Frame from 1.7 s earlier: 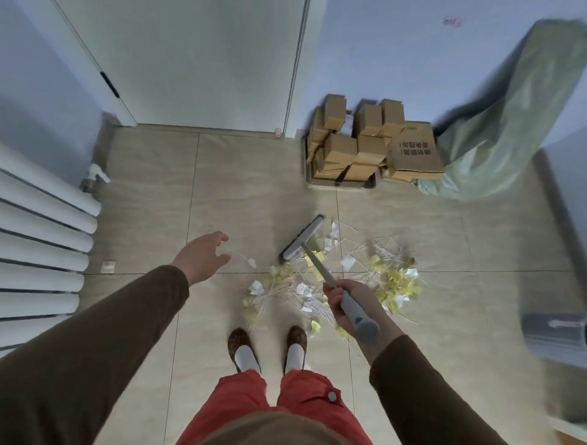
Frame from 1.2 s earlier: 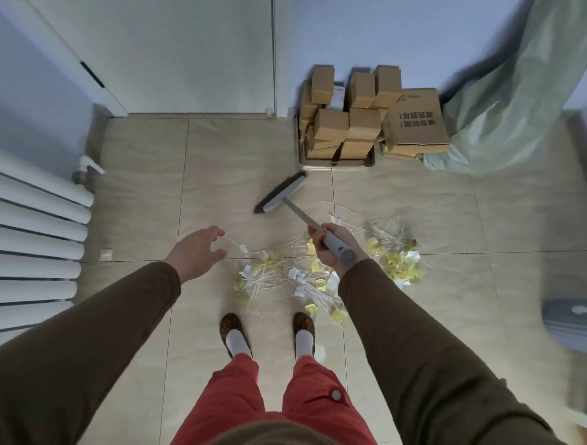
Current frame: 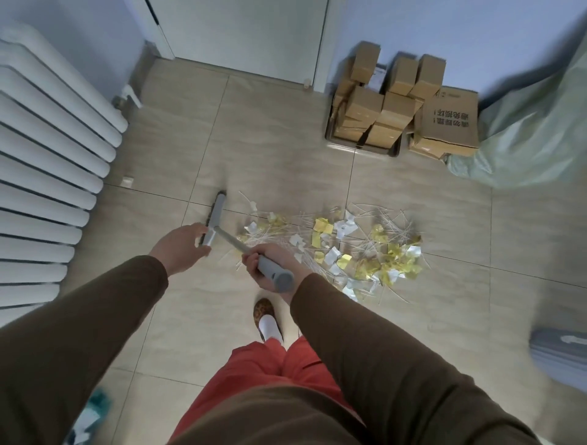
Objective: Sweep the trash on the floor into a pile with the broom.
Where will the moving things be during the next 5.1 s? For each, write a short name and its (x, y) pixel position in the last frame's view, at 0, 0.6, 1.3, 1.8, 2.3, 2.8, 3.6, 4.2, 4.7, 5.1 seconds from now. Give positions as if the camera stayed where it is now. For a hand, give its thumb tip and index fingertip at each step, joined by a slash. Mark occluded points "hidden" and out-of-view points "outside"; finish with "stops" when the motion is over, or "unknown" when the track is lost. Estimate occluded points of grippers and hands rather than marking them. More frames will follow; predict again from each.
grey broom: (236, 242) (373, 283) (409, 315) (451, 344) (514, 336) (539, 401) outside outside outside outside
translucent long-handled dustpan: hidden hidden (266, 443) (266, 443) (266, 443) (266, 443) (266, 443) (266, 443) (266, 443) outside
pile of yellow and white scraps and sticks: (344, 250) (392, 260) (425, 273) (477, 292) (484, 287) (369, 245) stops
left hand: (209, 247)/(205, 230) (285, 273)/(279, 256) (346, 313)/(336, 304) (388, 342)/(378, 334) (456, 359)/(446, 348) (457, 392)/(447, 379) outside outside outside outside
right hand: (248, 253)/(246, 254) (386, 306)/(386, 310) (445, 324)/(436, 321) (498, 366)/(473, 347) (557, 345)/(534, 334) outside/(567, 396) outside outside outside outside

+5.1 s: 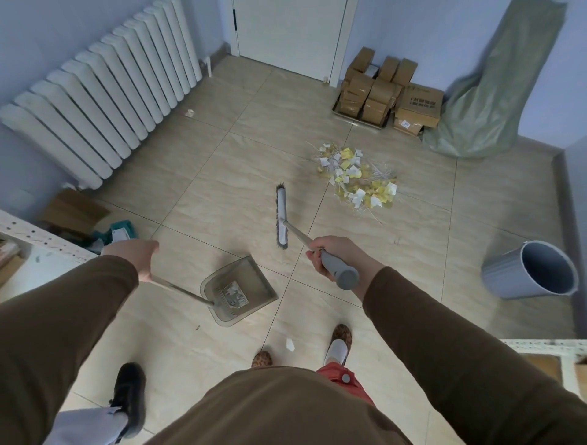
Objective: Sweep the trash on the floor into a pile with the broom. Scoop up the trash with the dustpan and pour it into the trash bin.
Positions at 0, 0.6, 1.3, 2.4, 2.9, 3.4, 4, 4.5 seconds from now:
grey broom: (302, 236) (295, 239) (409, 184) (395, 87) (378, 101) (423, 103) (407, 127) (426, 131)
translucent long-handled dustpan: (236, 293) (233, 291) (336, 223) (362, 116) (363, 100) (363, 103) (371, 106) (374, 113)
pile of yellow and white scraps and sticks: (355, 177) (355, 177) (355, 177) (355, 177) (355, 170) (368, 163) (369, 161) (370, 148)
left hand: (148, 278)/(154, 252) (196, 246)/(187, 243) (306, 165)/(303, 166) (331, 87)/(331, 90) (331, 75)/(331, 76) (343, 71)/(339, 75) (354, 68)/(348, 70) (359, 77)/(351, 79)
right hand: (310, 246)/(310, 248) (304, 251)/(302, 252) (413, 202)/(414, 198) (402, 103)/(399, 103) (399, 112)/(393, 113) (467, 110)/(453, 109) (419, 141)/(411, 143) (455, 147)/(445, 144)

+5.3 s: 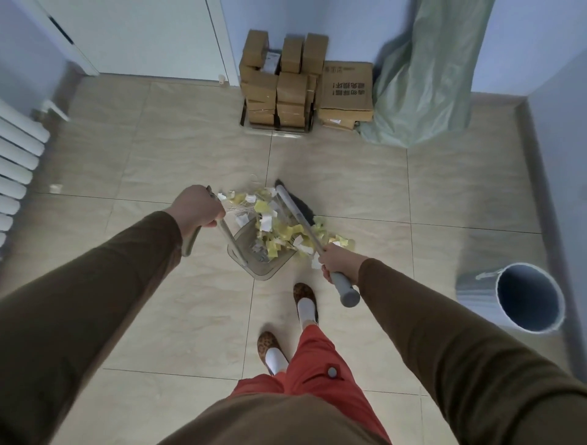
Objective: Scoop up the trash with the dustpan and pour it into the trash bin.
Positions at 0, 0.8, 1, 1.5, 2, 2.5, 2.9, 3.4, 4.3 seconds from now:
grey broom: (312, 237) (347, 250) (355, 262) (298, 278) (311, 264) (298, 298) (320, 319) (426, 383) outside
translucent long-handled dustpan: (258, 250) (253, 265) (248, 273) (252, 284) (252, 287) (247, 295) (262, 312) (355, 355) outside
pile of yellow and white scraps and sticks: (278, 229) (265, 248) (265, 248) (261, 260) (263, 262) (255, 284) (271, 294) (361, 340) (533, 427)
left hand: (214, 215)/(213, 213) (203, 239)/(199, 235) (200, 241)/(197, 236) (207, 250)/(204, 246) (196, 258)/(195, 258) (215, 270)/(211, 270) (217, 282)/(209, 280) (316, 328)/(324, 303) (472, 423)/(480, 412)
right hand: (326, 258)/(321, 256) (364, 272)/(356, 264) (364, 285)/(359, 281) (307, 300)/(302, 300) (325, 288)/(318, 278) (323, 322)/(314, 320) (349, 351)/(336, 342) (456, 422)/(436, 406) outside

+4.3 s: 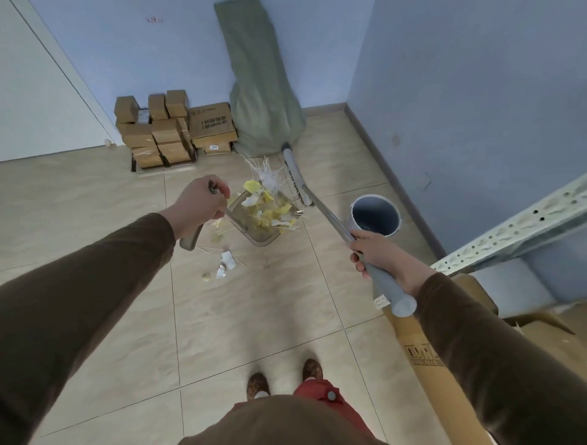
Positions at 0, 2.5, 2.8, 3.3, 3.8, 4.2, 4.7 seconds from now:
grey broom: (336, 223) (440, 224) (433, 228) (425, 213) (347, 196) (298, 216) (289, 232)
translucent long-handled dustpan: (259, 218) (409, 157) (372, 161) (331, 169) (262, 230) (198, 297) (182, 315)
pile of yellow and white scraps and sticks: (267, 206) (412, 206) (197, 224) stops
left hand: (221, 205)/(226, 200) (317, 227)/(340, 227) (315, 217)/(332, 216) (303, 192)/(316, 186) (222, 204)/(229, 201) (139, 283)/(142, 277) (117, 308)/(96, 300)
right hand: (351, 246)/(343, 237) (438, 240)/(440, 241) (448, 254)/(442, 255) (437, 240)/(429, 236) (357, 213)/(353, 213) (313, 231)/(314, 233) (303, 244)/(302, 246)

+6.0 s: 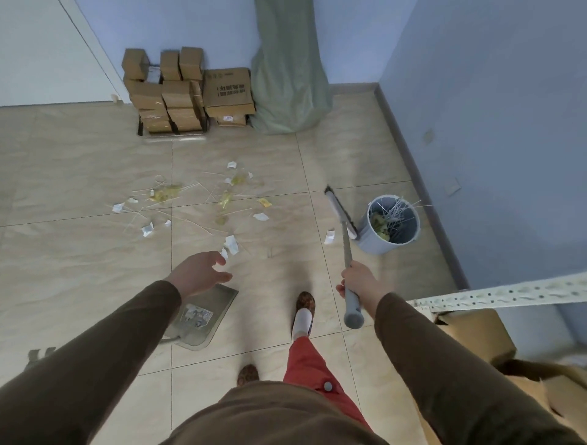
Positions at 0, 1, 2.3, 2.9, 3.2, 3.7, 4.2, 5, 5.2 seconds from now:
grey broom: (348, 250) (394, 128) (341, 113) (287, 162) (325, 174) (262, 189) (276, 195) (206, 157) (161, 148)
pile of yellow and white scraps and sticks: (206, 204) (206, 204) (206, 204) (222, 146) (216, 151) (213, 157) (198, 161) (185, 184) (182, 181)
left hand: (230, 275)/(224, 263) (287, 165)/(285, 163) (283, 142)/(278, 142) (240, 186)/(238, 185) (240, 198)/(238, 197) (223, 210)/(221, 208) (212, 213)/(211, 212) (176, 214)/(175, 213) (157, 214)/(157, 213)
right hand: (348, 275)/(342, 269) (371, 134)/(369, 128) (347, 126)/(344, 124) (294, 179)/(293, 177) (320, 197)/(324, 191) (257, 206)/(256, 204) (265, 213)/(269, 207) (205, 167)/(208, 164) (172, 162)/(179, 159)

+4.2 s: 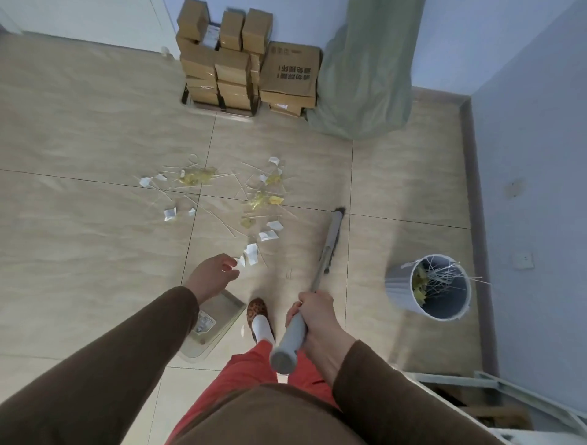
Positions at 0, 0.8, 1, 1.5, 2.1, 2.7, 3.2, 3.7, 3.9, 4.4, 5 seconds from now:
grey broom: (317, 279) (241, 250) (182, 242) (74, 165) (185, 182) (165, 231) (258, 234) (272, 229) (281, 209) (311, 150) (289, 174)
pile of yellow and white scraps and sticks: (234, 198) (216, 194) (214, 184) (214, 184) (202, 174) (209, 184) (226, 180) (239, 181) (243, 174) (247, 165) (251, 155)
left hand: (236, 272)/(235, 264) (193, 267)/(193, 261) (171, 264)/(172, 258) (130, 238)/(131, 234) (136, 244)/(139, 240) (163, 270)/(166, 266) (179, 258)/(181, 253) (194, 259)/(196, 255) (200, 252)/(201, 249) (214, 221)/(215, 218) (219, 211)/(220, 209)
right hand: (299, 303)/(305, 290) (237, 261)/(242, 265) (193, 263)/(202, 269) (91, 178)/(87, 179) (207, 190)/(207, 192) (194, 243)/(196, 241) (288, 251)/(283, 243) (297, 224)/(290, 223) (303, 209)/(295, 205) (339, 163)/(328, 151) (303, 191)/(294, 185)

